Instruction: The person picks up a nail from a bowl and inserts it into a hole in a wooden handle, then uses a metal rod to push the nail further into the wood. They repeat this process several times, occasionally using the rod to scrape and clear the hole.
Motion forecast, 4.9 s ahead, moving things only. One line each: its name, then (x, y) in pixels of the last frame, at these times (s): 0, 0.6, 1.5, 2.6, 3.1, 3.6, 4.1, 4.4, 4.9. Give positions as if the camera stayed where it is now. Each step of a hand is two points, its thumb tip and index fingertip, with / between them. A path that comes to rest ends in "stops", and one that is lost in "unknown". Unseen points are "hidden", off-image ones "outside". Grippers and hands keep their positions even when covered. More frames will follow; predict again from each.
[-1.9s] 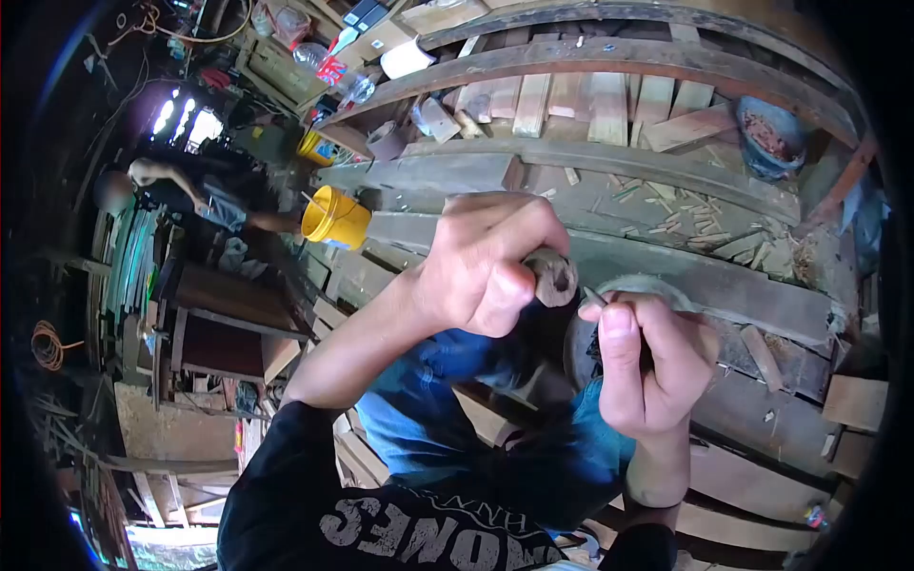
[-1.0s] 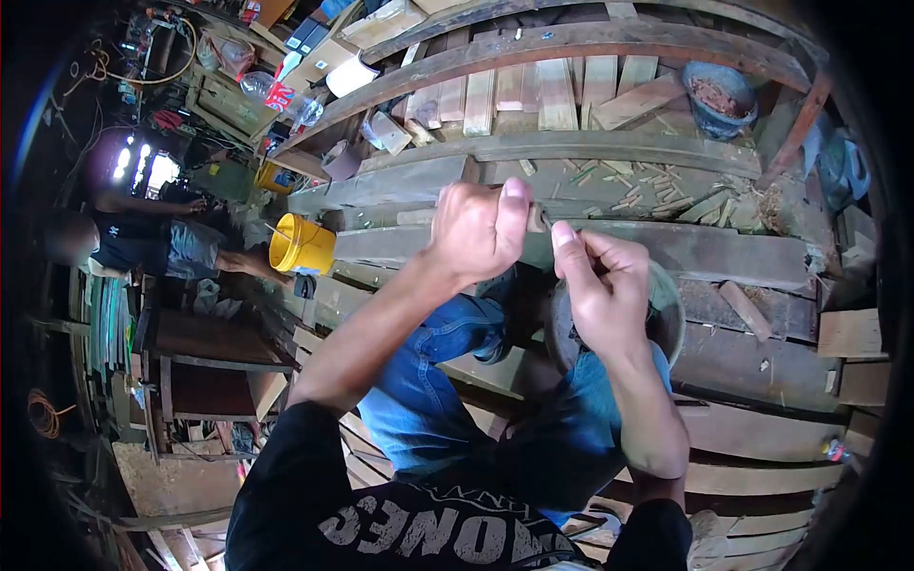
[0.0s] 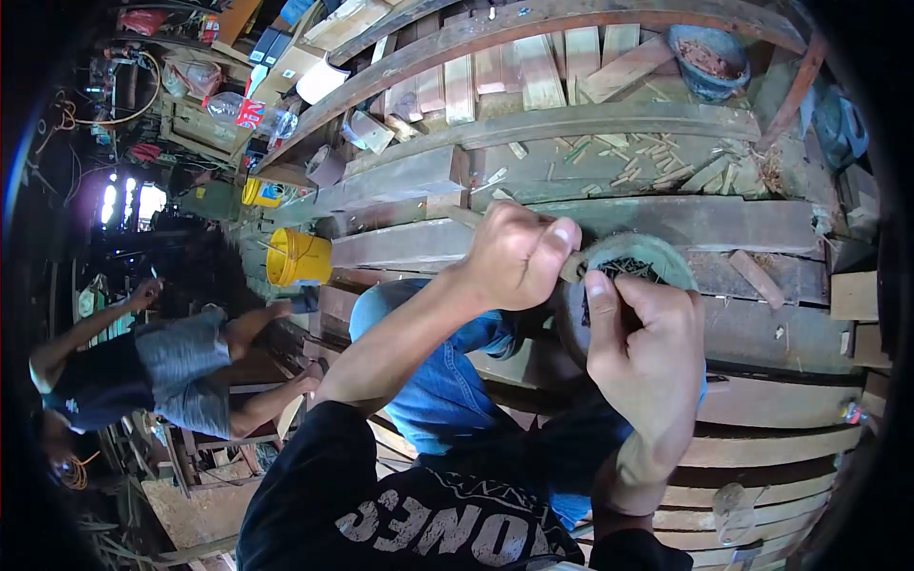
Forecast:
wooden handle with a hole: (571, 267) (609, 213) (621, 282) (626, 272) (632, 296) (621, 265) (635, 281) (627, 271) (634, 281)
thin metal rod: hidden hidden (632, 293) (647, 288) (645, 310) (634, 276) (695, 303) (651, 302) (651, 302)
left hand: (563, 235)/(547, 251) (611, 190)/(585, 216) (628, 244)/(595, 260) (645, 228)/(612, 284) (645, 267)/(609, 279) (631, 231)/(611, 250) (654, 252)/(613, 292) (652, 248)/(610, 288) (645, 244)/(627, 277)
right hand: (593, 279)/(613, 322) (794, 308)/(752, 336) (646, 299)/(647, 335) (659, 297)/(654, 334) (658, 321)/(662, 360) (638, 290)/(635, 323) (695, 314)/(678, 355) (667, 315)/(660, 351) (660, 316)/(661, 358)

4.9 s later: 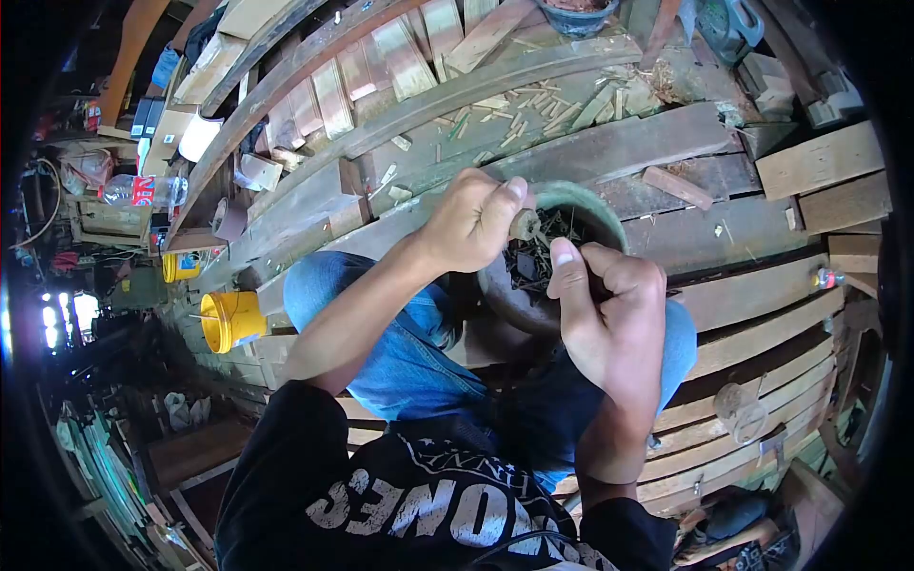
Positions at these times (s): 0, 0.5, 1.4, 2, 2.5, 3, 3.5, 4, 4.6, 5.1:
wooden handle with a hole: (524, 226) (539, 227) (440, 218) (538, 221) (553, 240) (460, 231) (570, 265) (562, 259) (569, 268) (559, 267)
thin metal rod: (544, 240) (552, 234) (555, 235) (557, 236) (566, 248) (604, 263) (655, 286) (628, 275) (634, 273) (640, 264)
left hand: (520, 183)/(518, 225) (530, 192)/(519, 214) (538, 221)/(512, 246) (523, 176)/(526, 219) (548, 200)/(532, 224) (549, 246)/(528, 261) (566, 213)/(561, 261) (556, 216)/(558, 256) (576, 236)/(577, 274) (579, 241)/(541, 289)
right hand: (559, 251)/(578, 294) (562, 241)/(579, 279) (796, 290)/(764, 332) (573, 246)/(583, 291) (582, 254)/(600, 294) (835, 402)/(776, 400) (677, 295)/(657, 299) (619, 258)/(622, 253) (627, 261)/(622, 253) (632, 266)/(622, 256)

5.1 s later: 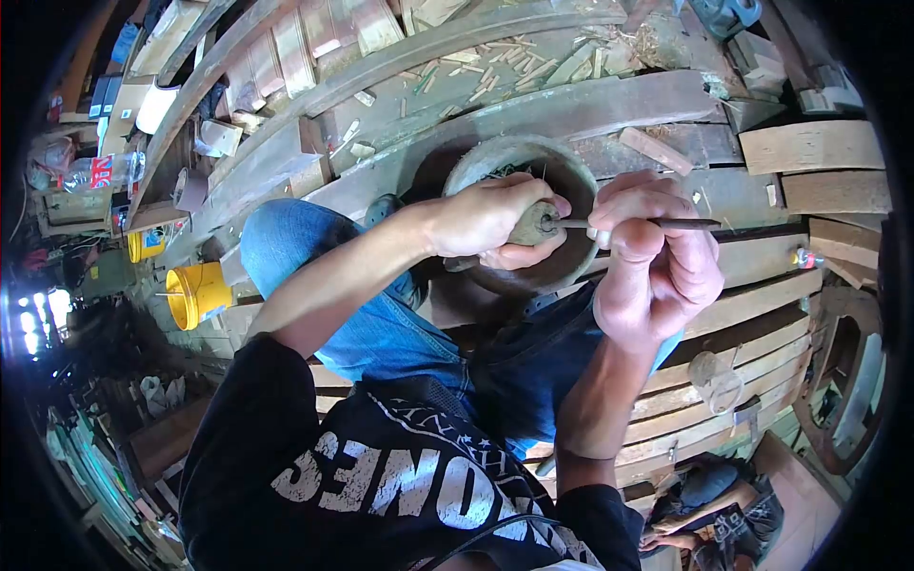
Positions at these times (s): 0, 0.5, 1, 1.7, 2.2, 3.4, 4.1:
wooden handle with a hole: (533, 224) (527, 224) (527, 202) (528, 191) (537, 197) (526, 220) (505, 247)
thin metal rod: (636, 224) (637, 228) (679, 281) (555, 215) (561, 207) (548, 224) (526, 252)
left hand: (556, 196)/(512, 248) (548, 194)/(522, 249) (541, 137)/(516, 225) (520, 132)/(511, 187) (532, 156)/(511, 178) (508, 212)/(516, 197) (490, 233)/(493, 223)
right hand: (628, 226)/(612, 214) (632, 231)/(610, 218) (725, 337)/(657, 283) (565, 231)/(559, 244) (570, 231)/(579, 223) (575, 247)/(590, 225) (563, 271)/(567, 251)

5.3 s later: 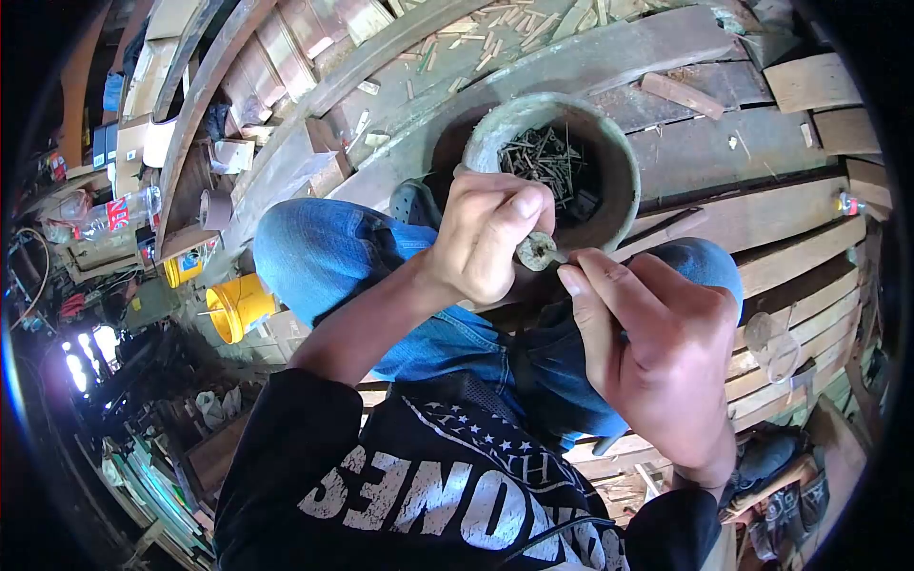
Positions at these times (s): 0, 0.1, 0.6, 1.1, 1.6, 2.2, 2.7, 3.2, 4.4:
wooden handle with a hole: (534, 251) (539, 251) (548, 267) (549, 265) (543, 253) (562, 257) (551, 245) (572, 232) (421, 333)
thin metal rod: (561, 258) (562, 260) (562, 269) (565, 270) (570, 252) (579, 260) (581, 249) hidden (513, 271)
left hand: (529, 195)/(522, 234) (531, 206)/(530, 227) (546, 221)/(544, 239) (553, 239)/(559, 225) (567, 241)/(569, 206) (558, 226)/(576, 211) (553, 187)/(545, 243) (554, 182)/(581, 216) (302, 271)/(375, 237)
right hand: (589, 283)/(593, 264) (590, 283)/(598, 264) (595, 288)/(603, 296) (585, 287)/(603, 299) (588, 264)/(608, 284) (596, 288)/(615, 295) (594, 253)/(611, 275) (593, 263)/(615, 218) (467, 310)/(428, 301)

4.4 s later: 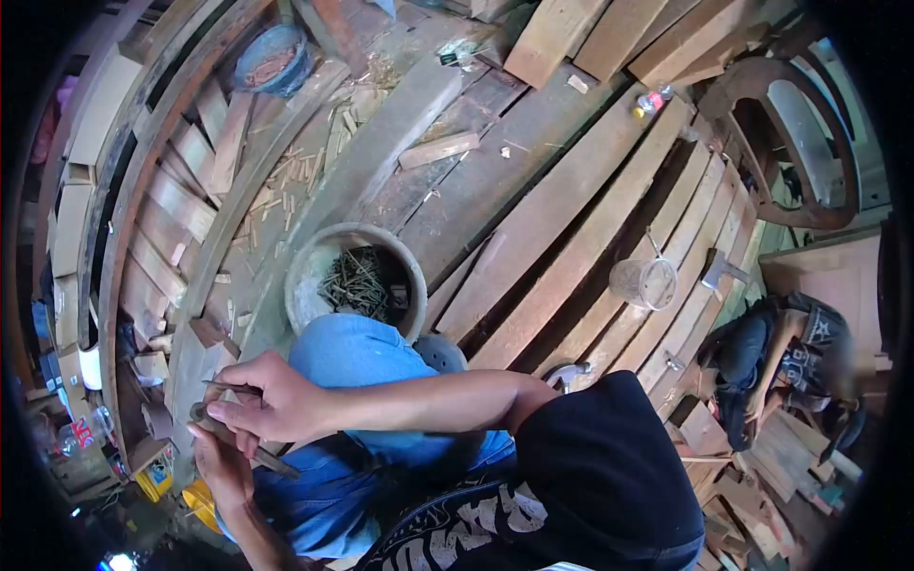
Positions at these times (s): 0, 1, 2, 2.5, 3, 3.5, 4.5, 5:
wooden handle with a hole: (236, 435) (239, 378) (198, 404) (265, 368) (323, 354) (297, 384) (315, 363) (242, 345)
thin metal rod: (240, 388) hidden (199, 414) (250, 404) (306, 374) (247, 355) (142, 306) (231, 371)
left hand: (180, 422)/(210, 396) (232, 400)/(249, 356) (155, 383)/(220, 394) (235, 333)/(275, 371) (303, 322)/(312, 349) (278, 377)/(300, 402) (306, 339)/(322, 368) (217, 326)/(251, 347)
right hand: (217, 411)/(213, 414) (287, 386)/(271, 368) (209, 425)/(192, 406) (268, 421)/(252, 399) (330, 391)/(343, 392) (291, 398)/(304, 390) (146, 321)/(159, 319) (239, 380)/(240, 377)

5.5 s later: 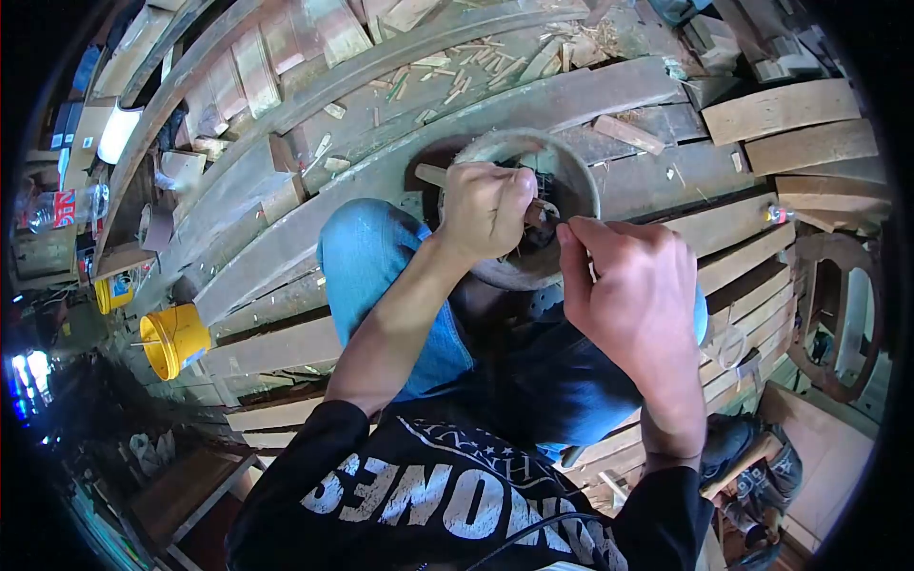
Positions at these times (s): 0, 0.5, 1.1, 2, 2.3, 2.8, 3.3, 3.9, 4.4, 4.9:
wooden handle with a hole: (538, 217) (522, 203) (529, 222) (507, 233) (539, 262) (547, 232) (546, 240) (550, 223) (542, 213) (536, 205)
thin metal rod: (557, 220) (556, 222) (555, 226) (596, 215) (581, 271) (610, 240) (586, 252) hidden hidden (773, 497)
left hand: (526, 174)/(519, 199) (519, 172)/(532, 223) (532, 181)/(536, 232) (519, 215)/(526, 236) (554, 240)/(538, 277) (539, 189)/(534, 251) (537, 206)/(537, 246) (539, 193)/(542, 226) (526, 176)/(516, 235) (523, 164)/(526, 228)
right hand: (579, 237)/(586, 238) (691, 169)/(657, 193) (571, 245)/(575, 232) (589, 247)/(594, 202) (564, 279)/(553, 237) (608, 252)/(613, 231) (609, 268)/(610, 255) (678, 197)/(678, 190) (653, 318)/(619, 292) (722, 556)/(721, 544)

